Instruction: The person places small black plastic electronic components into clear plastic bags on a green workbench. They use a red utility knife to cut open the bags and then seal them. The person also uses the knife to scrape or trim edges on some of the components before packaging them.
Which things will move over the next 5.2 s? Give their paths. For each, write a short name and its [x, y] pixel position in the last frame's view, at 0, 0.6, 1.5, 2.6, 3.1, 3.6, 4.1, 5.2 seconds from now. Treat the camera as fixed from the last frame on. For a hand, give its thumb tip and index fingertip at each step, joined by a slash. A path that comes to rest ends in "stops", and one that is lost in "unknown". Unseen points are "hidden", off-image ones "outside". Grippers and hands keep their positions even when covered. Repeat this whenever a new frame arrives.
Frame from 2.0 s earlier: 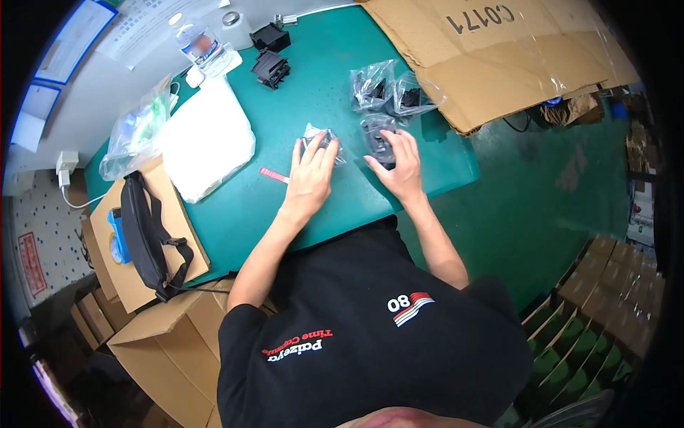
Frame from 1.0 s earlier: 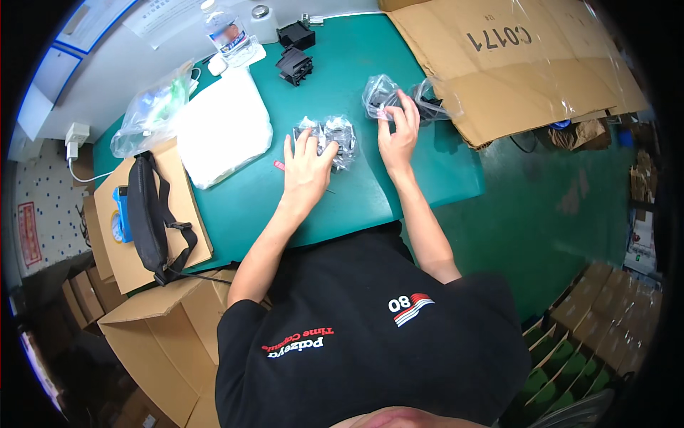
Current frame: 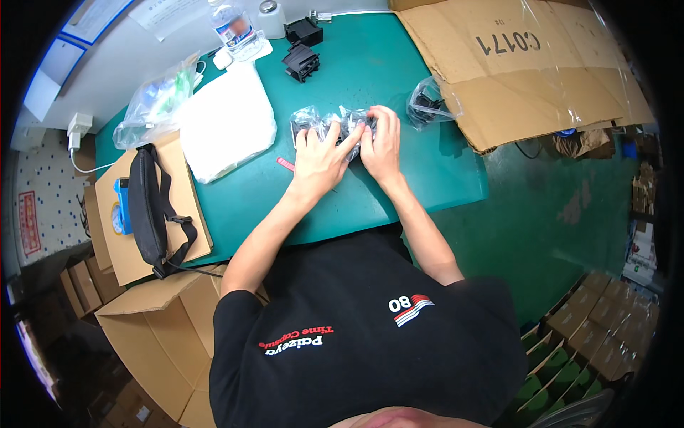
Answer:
black component in clear bag: [306, 126] [305, 135] [252, 363] hidden hidden hidden hidden hidden
black component in clear bag: [336, 128] [341, 140] [248, 349] hidden hidden hidden hidden hidden
black component in clear bag: [359, 125] [368, 138] [241, 335] hidden hidden hidden hidden hidden
black component in clear bag: [427, 105] [395, 108] [355, 128] [330, 143] [270, 212] [251, 249] [247, 362] [276, 349]
left hand: [341, 157]/[362, 127] [344, 165]/[355, 140] [243, 346]/[238, 340] [186, 319]/[188, 317] [311, 220]/[287, 202] [278, 244]/[256, 231] [247, 361]/[242, 361] [276, 352]/[276, 352]
right hand: [366, 127]/[367, 117] [402, 119]/[406, 118] [378, 111]/[365, 97] [344, 109]/[339, 111] [278, 197]/[266, 157] [280, 229]/[269, 222] [311, 152]/[309, 156] [314, 151]/[310, 154]

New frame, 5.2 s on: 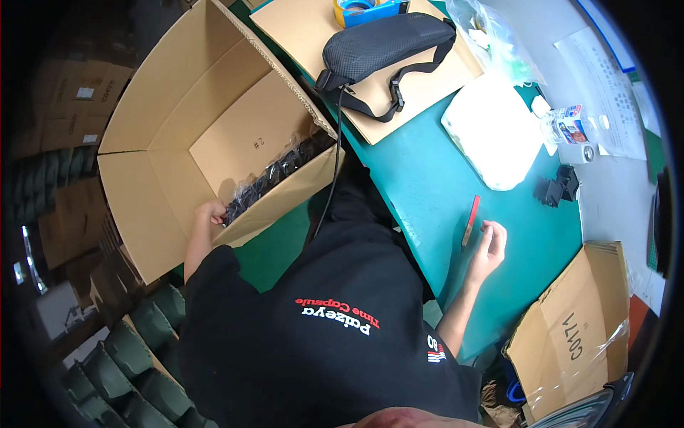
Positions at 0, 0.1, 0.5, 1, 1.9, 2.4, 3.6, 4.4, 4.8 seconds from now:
red utility knife: [470, 221] [470, 221] [470, 221] [470, 221] [470, 221] [470, 221] [485, 215] [515, 194] [512, 190]
black plastic housing: [549, 193] [549, 193] [549, 193] [549, 193] [549, 193] [548, 186] [506, 269] [503, 248] [503, 248]
left hand: [227, 214]/[226, 213] [226, 188]/[223, 187] [256, 161]/[255, 167] [302, 130]/[304, 129] [242, 73]/[246, 71] [455, 213]/[466, 214] [482, 217]/[489, 217] [514, 194]/[519, 192] [511, 194]/[517, 193]
right hand: [488, 228]/[484, 224] [487, 230]/[484, 226] [491, 236]/[486, 232] [487, 239]/[483, 235] [478, 233]/[478, 230] [537, 180]/[559, 184] [497, 270]/[519, 267] [517, 270]/[522, 263] [467, 326]/[460, 327]

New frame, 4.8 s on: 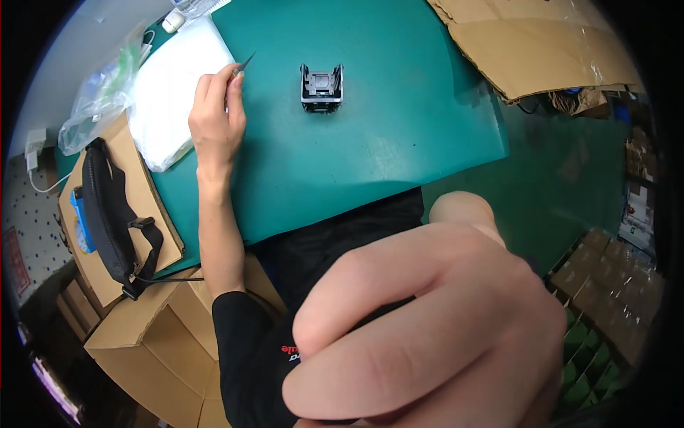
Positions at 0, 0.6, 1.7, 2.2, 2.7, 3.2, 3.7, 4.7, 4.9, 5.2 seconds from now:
red utility knife: [238, 70] [242, 66] hidden [273, 71] [277, 76] [267, 72] [265, 73] [285, 79] [295, 88] [295, 88]
black plastic housing: [322, 89] [322, 89] [322, 89] [322, 89] [322, 89] [322, 89] [322, 89] [327, 67] stops
left hand: [237, 76]/[238, 66] [241, 73]/[242, 63] [263, 78]/[259, 67] [274, 80]/[267, 68] [282, 85]/[273, 78] [269, 78]/[266, 69] [264, 83]/[260, 78] [280, 86]/[278, 68] [291, 95]/[289, 79] [290, 95]/[288, 81]
right hand: [278, 351]/[262, 375] [522, 327]/[546, 368] [552, 313]/[527, 373] [556, 271]/[554, 339] [591, 313]/[579, 331] [273, 271]/[261, 269] [347, 103]/[328, 90] [310, 95]/[309, 50] stops

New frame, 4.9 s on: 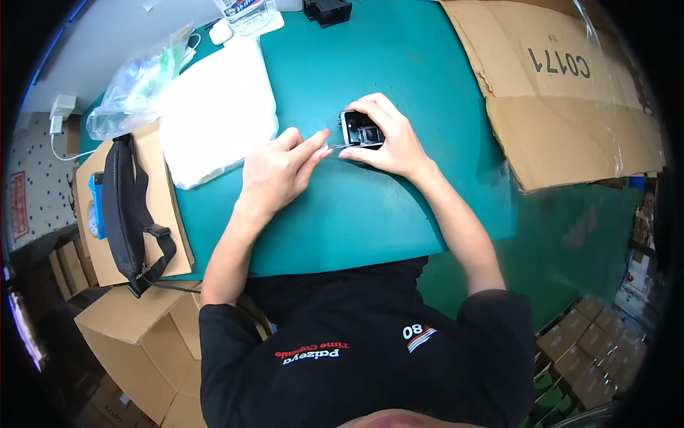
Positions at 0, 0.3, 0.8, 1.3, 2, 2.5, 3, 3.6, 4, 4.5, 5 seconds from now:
red utility knife: [329, 148] [329, 148] [331, 149] [335, 149] [328, 124] [330, 122] [323, 122] [342, 134] [344, 139] [348, 146] [340, 154]
black plastic housing: [362, 128] [363, 129] [362, 129] [364, 129] [363, 128] [364, 128] [363, 139] [360, 157] [363, 160] [366, 161] [370, 145]
left hand: [324, 153]/[325, 136] [323, 153]/[324, 137] [327, 153]/[322, 142] [329, 153]/[323, 144] [321, 128]/[317, 120] [322, 125]/[316, 118] [320, 125]/[321, 113] [332, 143]/[341, 130] [333, 147]/[341, 131] [330, 153]/[341, 136] [327, 167]/[328, 151]
right hand: [341, 157]/[349, 111] [339, 155]/[349, 111] [341, 155]/[351, 111] [343, 156]/[350, 110] [340, 157]/[358, 112] [341, 156]/[359, 111] [354, 157]/[356, 108] [394, 163]/[353, 115] [396, 166]/[354, 119] [396, 169]/[355, 122] [373, 199]/[379, 116]

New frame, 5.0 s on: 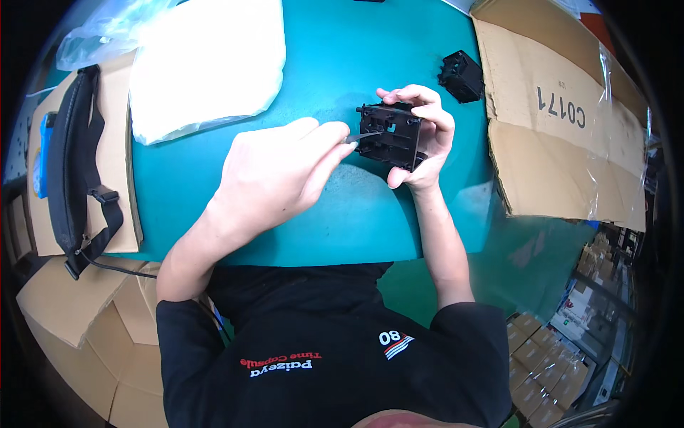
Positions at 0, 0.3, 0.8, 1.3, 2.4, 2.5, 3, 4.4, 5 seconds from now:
red utility knife: [355, 138] [349, 139] [346, 146] [347, 127] [357, 148] [355, 149] [358, 150] [309, 170] [322, 179]
black plastic housing: [389, 136] [381, 141] [375, 143] [392, 134] [378, 133] [377, 135] [383, 135] [387, 149] [373, 160]
left hand: [335, 148]/[341, 131] [334, 152]/[335, 134] [332, 158]/[331, 149] [326, 133]/[333, 116] [346, 153]/[353, 129] [342, 153]/[347, 130] [344, 152]/[350, 128] [351, 177]/[353, 131] [323, 176]/[357, 147]
right hand: [377, 196]/[410, 108] [363, 197]/[392, 118] [353, 193]/[379, 124] [372, 182]/[403, 105] [423, 104]/[360, 102] [424, 104]/[354, 105] [436, 108]/[365, 97] [366, 177]/[430, 117] [356, 182]/[406, 125]

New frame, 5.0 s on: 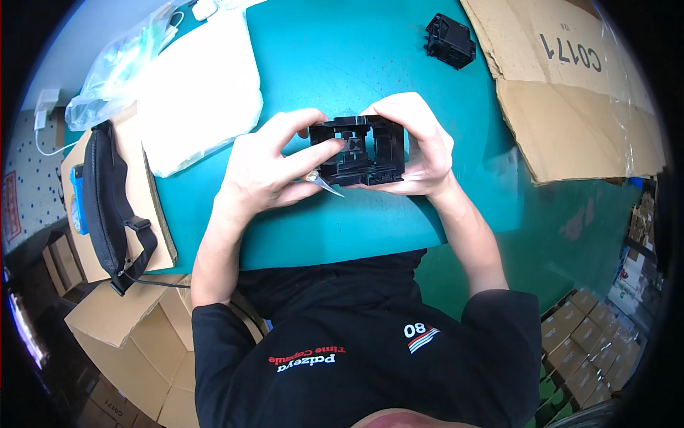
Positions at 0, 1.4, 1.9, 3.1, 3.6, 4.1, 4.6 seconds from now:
red utility knife: [316, 179] [311, 169] [317, 166] [316, 163] [307, 165] [318, 162] [284, 137]
black plastic housing: [358, 151] [354, 148] [353, 145] [348, 150] [353, 148] [350, 150] [376, 149]
left hand: [321, 175]/[340, 141] [318, 163]/[330, 138] [319, 160]/[333, 131] [317, 162]/[328, 134] [321, 162]/[328, 133] [321, 161]/[330, 134] [319, 164]/[322, 110]
right hand: [346, 175]/[372, 108] [347, 163]/[358, 119] [348, 160]/[359, 119] [343, 161]/[352, 121] [346, 163]/[365, 117] [345, 163]/[357, 123] [363, 176]/[411, 110]

